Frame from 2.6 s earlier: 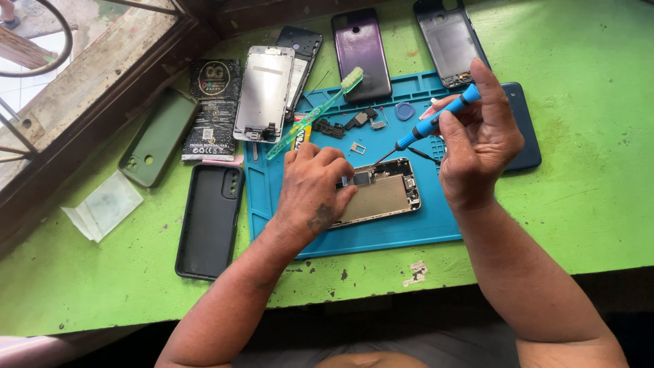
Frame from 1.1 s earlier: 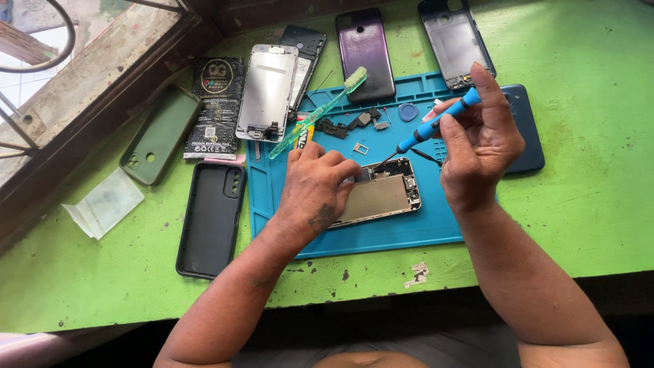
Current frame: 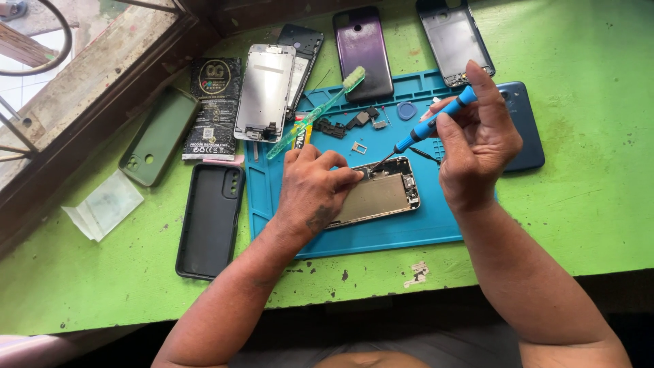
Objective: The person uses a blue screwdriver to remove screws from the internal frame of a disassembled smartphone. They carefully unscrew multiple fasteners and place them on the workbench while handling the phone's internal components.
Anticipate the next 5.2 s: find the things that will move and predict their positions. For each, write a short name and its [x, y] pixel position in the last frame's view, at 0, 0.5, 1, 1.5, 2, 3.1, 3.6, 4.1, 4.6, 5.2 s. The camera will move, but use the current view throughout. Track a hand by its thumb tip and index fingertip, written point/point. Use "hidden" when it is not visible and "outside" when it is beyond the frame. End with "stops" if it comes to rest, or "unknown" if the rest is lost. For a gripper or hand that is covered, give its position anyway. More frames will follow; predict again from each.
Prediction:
left hand: [362, 179]/[361, 176] [361, 178]/[361, 175] [360, 180]/[356, 175] [359, 177]/[352, 179] [357, 188]/[355, 180] [356, 187]/[351, 189] [360, 192]/[353, 179] [360, 196]/[354, 180] [358, 196]/[351, 178] [364, 195]/[357, 175]

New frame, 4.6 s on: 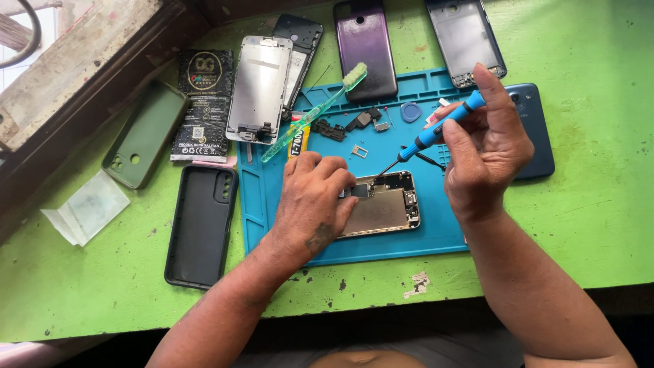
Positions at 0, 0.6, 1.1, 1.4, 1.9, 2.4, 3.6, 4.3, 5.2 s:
left hand: [357, 202]/[350, 184] [364, 202]/[357, 181] [363, 203]/[353, 184] [362, 201]/[353, 184] [367, 202]/[354, 184] [362, 204]/[353, 186] [361, 195]/[355, 182] [360, 191]/[358, 188] [344, 205]/[342, 163]

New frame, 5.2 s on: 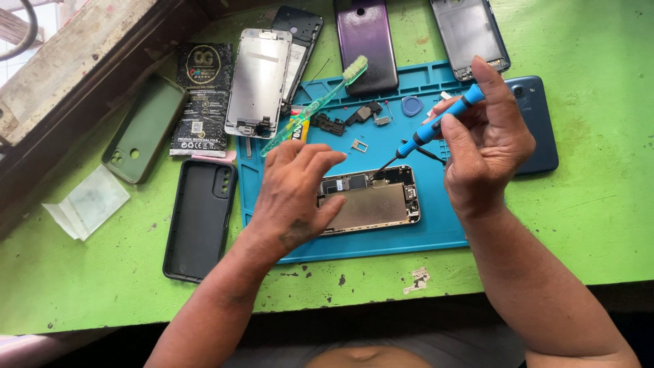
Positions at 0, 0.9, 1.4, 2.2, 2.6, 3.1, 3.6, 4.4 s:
left hand: [343, 200]/[341, 158] [324, 189]/[325, 172] [326, 196]/[326, 179] [344, 192]/[344, 189] [347, 197]/[343, 183] [348, 191]/[340, 184] [347, 189]/[337, 185] [350, 187]/[358, 182]
right hand: [449, 117]/[478, 64] [444, 118]/[469, 67] [443, 119]/[467, 68] [440, 119]/[466, 70] [439, 119]/[464, 70] [438, 119]/[461, 70] stops

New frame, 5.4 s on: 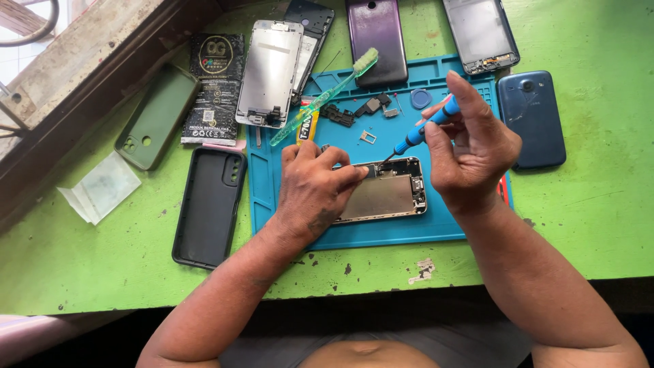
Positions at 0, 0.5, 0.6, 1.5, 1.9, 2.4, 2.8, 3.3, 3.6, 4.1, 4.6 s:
blue precision screwdriver: [420, 133] [412, 137] [412, 137] [404, 142] [399, 145] [394, 148] stops
right hand: [433, 119]/[451, 77] [426, 127]/[437, 92] [425, 127]/[436, 93] [418, 132]/[423, 103] [411, 137]/[409, 112] [398, 142]/[392, 115] [395, 139]/[397, 111] [391, 146]/[393, 113] [391, 146]/[387, 123] stops

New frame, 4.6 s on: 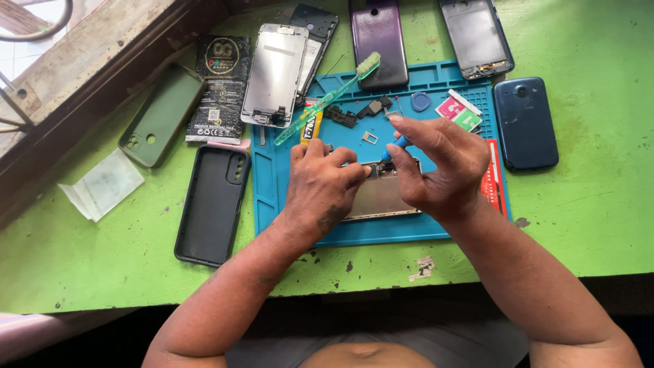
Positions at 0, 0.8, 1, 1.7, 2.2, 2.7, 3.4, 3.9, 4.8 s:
blue precision screwdriver: [396, 146] [395, 147] [395, 147] [394, 149] [394, 149] [391, 153] [398, 148] [402, 144] [425, 130]
left hand: [366, 175]/[358, 180] [366, 174]/[358, 179] [366, 174]/[358, 179] [368, 174]/[363, 168] [366, 174]/[363, 174] [366, 173]/[360, 176] [366, 175]/[361, 176] [366, 182]/[364, 167] [366, 184]/[365, 175]
right hand: [393, 140]/[393, 120] [388, 142]/[392, 114] [395, 143]/[392, 117] [387, 148]/[386, 127] [397, 142]/[389, 124] [388, 151]/[386, 127] [396, 145]/[398, 117] [399, 143]/[416, 106] [420, 125]/[464, 79]

